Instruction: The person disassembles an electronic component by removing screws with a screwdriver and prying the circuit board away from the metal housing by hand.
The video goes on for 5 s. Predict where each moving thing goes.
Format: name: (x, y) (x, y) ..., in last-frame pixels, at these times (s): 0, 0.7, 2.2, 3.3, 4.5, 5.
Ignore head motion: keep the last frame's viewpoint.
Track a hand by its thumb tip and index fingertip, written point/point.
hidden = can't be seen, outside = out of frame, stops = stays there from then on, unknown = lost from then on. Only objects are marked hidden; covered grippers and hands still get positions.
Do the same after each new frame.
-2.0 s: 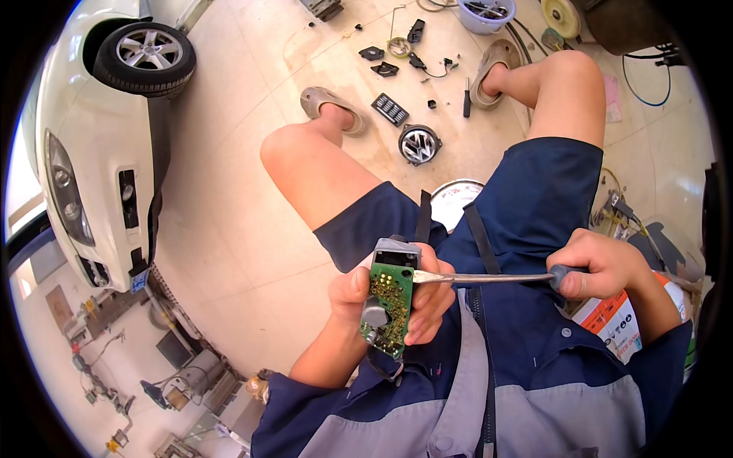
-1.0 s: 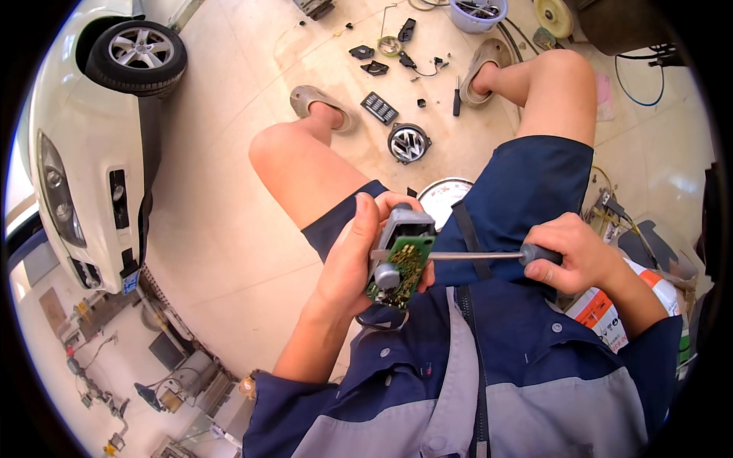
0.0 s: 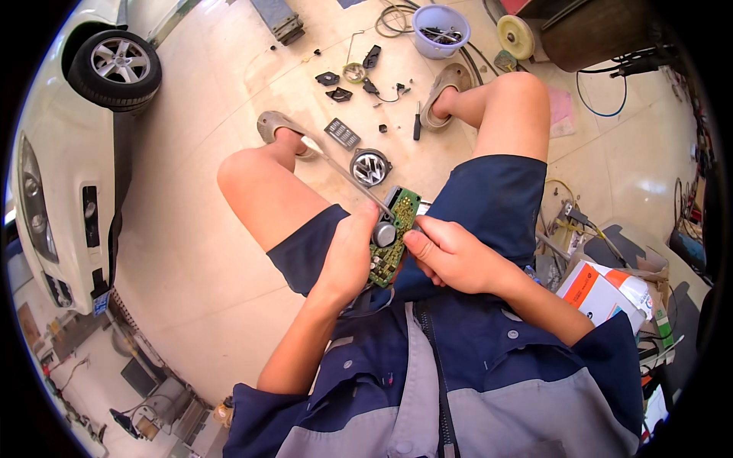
green circuit board with metal housing: (391, 235) (384, 233) (384, 307) (382, 313) (367, 272) (373, 266)
long flathead screwdriver with gray handle: (376, 200) (373, 204) (356, 314) (436, 207) (411, 196) (421, 194)
left hand: (369, 202)/(402, 231) (361, 201)/(391, 230) (400, 335)/(376, 293) (391, 330)/(381, 292) (348, 236)/(381, 235) (368, 243)/(375, 224)
right hand: (405, 237)/(412, 255) (399, 226)/(418, 254) (407, 335)/(412, 289) (400, 323)/(435, 290) (363, 248)/(394, 253) (383, 251)/(398, 247)

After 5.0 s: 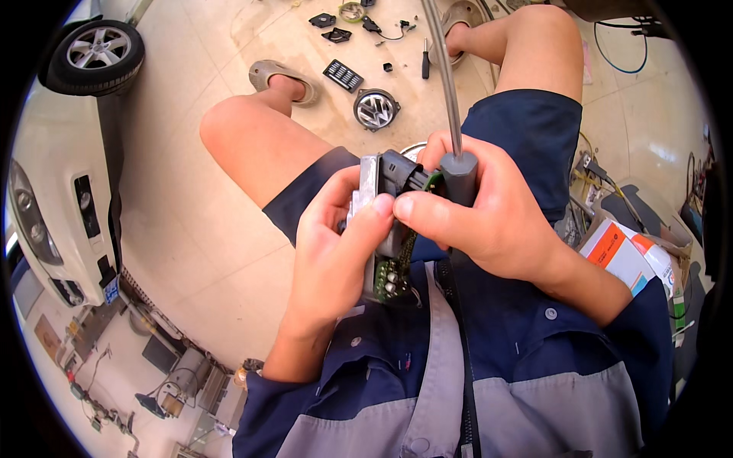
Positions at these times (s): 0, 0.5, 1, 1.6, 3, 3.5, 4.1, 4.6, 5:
green circuit board with metal housing: (389, 223) (375, 206) (359, 200) (365, 205) (380, 233) (306, 197) (353, 213) (441, 70) (439, 59)
long flathead screwdriver with gray handle: (454, 126) (422, 112) (398, 109) (424, 128) (336, 173) (416, 120) (430, 98) (504, 35) (500, 30)
left hand: (381, 193)/(389, 168) (374, 187)/(386, 169) (362, 203)/(357, 178) (356, 212)/(367, 188) (348, 176)/(385, 196) (254, 162)/(322, 165) (219, 204)/(317, 175) (263, 152)/(353, 122) (224, 96)/(298, 56)
right hand: (405, 204)/(422, 198) (388, 185)/(399, 176) (377, 205)/(386, 178) (386, 218)/(395, 195) (387, 213)/(400, 181) (397, 182)/(396, 184) (436, 232)/(403, 154) (528, 99)/(480, 81) (530, 88)/(485, 81)

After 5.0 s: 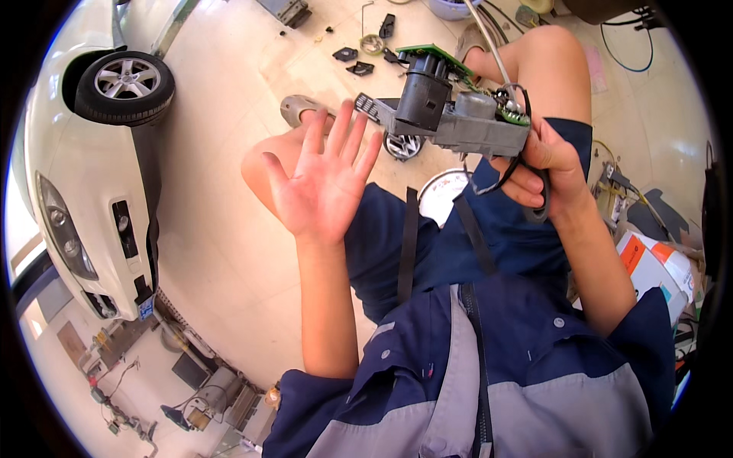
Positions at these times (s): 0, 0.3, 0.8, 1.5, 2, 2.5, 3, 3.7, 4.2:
green circuit board with metal housing: (452, 109) (448, 130) (426, 218) (367, 219) (328, 230) (316, 236) (330, 236) (343, 232) (344, 229)
long flathead screwdriver with gray handle: (504, 74) (499, 80) (452, 88) (524, 136) (480, 230) (487, 225) (486, 223) (473, 233) (465, 246)
left hand: (265, 142)/(329, 103) (256, 147)/(348, 87) (339, 135)/(455, 194) (311, 165)/(368, 156) (283, 169)/(351, 161) (285, 171)/(348, 166) (277, 168)/(355, 167) (307, 187)/(364, 180) (292, 194)/(351, 176)
right hand: (533, 129)/(494, 124) (528, 134)/(490, 116) (506, 197)/(445, 136) (547, 191)/(520, 158) (542, 272)/(532, 225) (565, 264)/(545, 220) (566, 263)/(547, 221) (540, 272)/(522, 236) (528, 285)/(505, 245)

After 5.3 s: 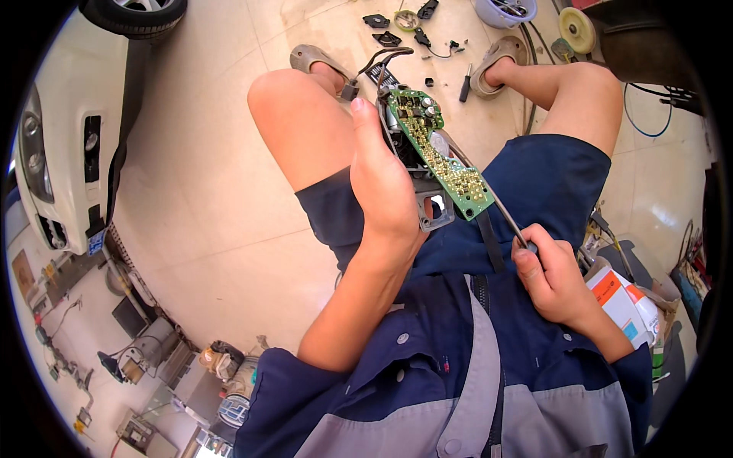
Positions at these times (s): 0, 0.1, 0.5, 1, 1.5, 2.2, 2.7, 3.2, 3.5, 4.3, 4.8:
green circuit board with metal housing: (428, 158) (426, 157) (427, 156) (424, 138) (426, 134) (437, 139) (471, 160) (478, 165) (482, 157) stops
long flathead screwdriver with gray handle: (495, 200) (496, 202) (490, 203) (484, 203) (492, 210) (542, 44) (522, 48) (548, 54) (561, 58) (590, 74) (562, 72)
left hand: (357, 106)/(428, 103) (361, 103)/(431, 106) (364, 102)/(432, 109) (357, 83)/(402, 71) (349, 74)/(418, 68) (346, 51)/(426, 63) (409, 80)/(473, 118) (403, 71)/(474, 109) (424, 62)/(459, 126) (418, 56)/(457, 129) (434, 60)/(464, 120)
right hand: (516, 254)/(520, 260) (519, 253)/(523, 266) (510, 244)/(511, 261) (493, 249)/(494, 252) (502, 245)/(493, 252) (484, 153)/(497, 74) (488, 192)/(474, 97) (499, 179)/(476, 90) (503, 181)/(484, 102) (503, 184)/(490, 90) (488, 187)/(497, 105)

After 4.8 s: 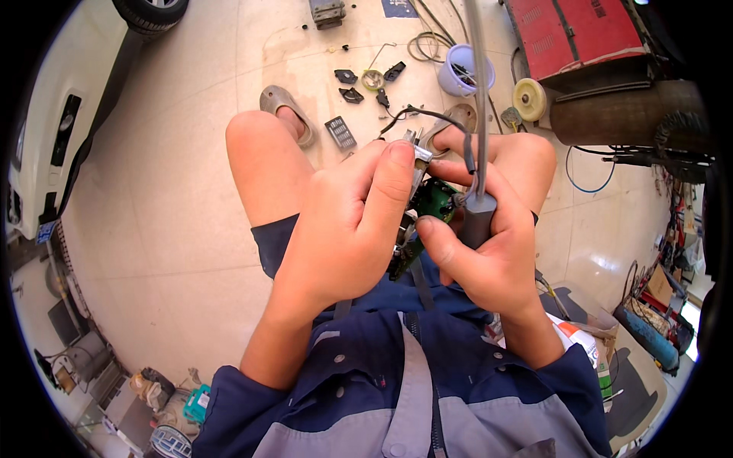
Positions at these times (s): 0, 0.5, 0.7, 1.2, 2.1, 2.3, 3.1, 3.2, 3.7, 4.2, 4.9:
green circuit board with metal housing: (418, 208) (393, 232) (392, 238) (392, 238) (280, 136) (270, 69) (272, 22) (275, 23) (281, 12) (261, 8) (294, 36)
long flathead screwdriver with gray handle: (482, 155) (481, 149) (470, 153) (472, 140) (469, 134) (438, 143) (388, 169) stops
small metal screwdriver bit: hidden hidden hidden hidden hidden hidden hidden hidden (419, 121) (364, 145) hidden
left hand: (395, 144)/(407, 184) (369, 140)/(433, 186) (379, 146)/(433, 195) (384, 143)/(439, 167) (251, 87)/(302, 97) (252, 35)/(289, 44) (276, 5)/(284, 20) (279, 5)/(284, 20) (286, 11)/(287, 15) (263, 5)/(271, 12) (285, 10)/(306, 28)
right hand: (420, 233)/(434, 175) (414, 259)/(444, 197) (420, 252)/(434, 200) (425, 215)/(443, 178) (468, 162)/(470, 155) (437, 153)/(437, 157) (401, 174)/(399, 171) (404, 162)/(405, 159) (421, 119)/(423, 127) (364, 145)/(367, 153) (379, 124)/(379, 129)

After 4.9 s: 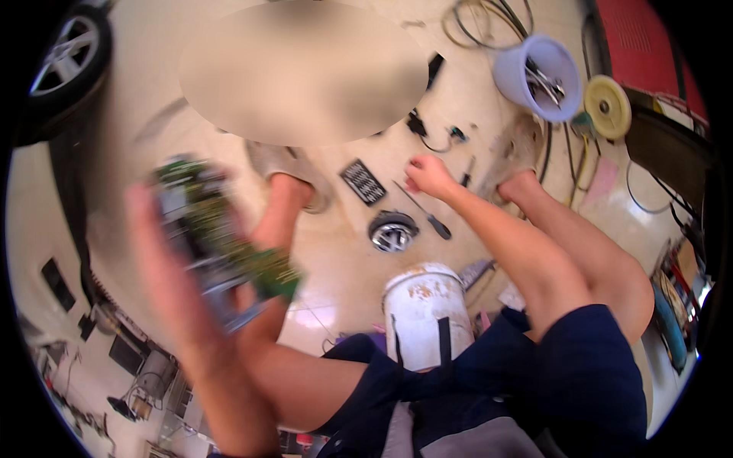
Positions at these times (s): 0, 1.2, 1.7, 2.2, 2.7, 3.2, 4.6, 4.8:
green circuit board with metal housing: (218, 243) (413, 282) (415, 280) (414, 281) (415, 294) (430, 349) (218, 217) (240, 220)
small metal screwdriver bit: hidden (425, 306) (435, 298) (431, 300) (431, 314) hidden hidden (376, 189)
left hand: (158, 177)/(232, 168) (329, 186)/(444, 188) (334, 183)/(443, 191) (332, 188)/(424, 202) (336, 191)/(439, 205) (337, 223)/(476, 255) (213, 198)/(228, 183) (230, 200)/(252, 189)
right hand: (414, 164)/(414, 170) (456, 304)/(460, 303) (463, 297)/(474, 294) (464, 293)/(455, 296) (471, 302)/(476, 302) (464, 343)/(500, 348) (440, 149)/(441, 160) (380, 186)/(383, 198)

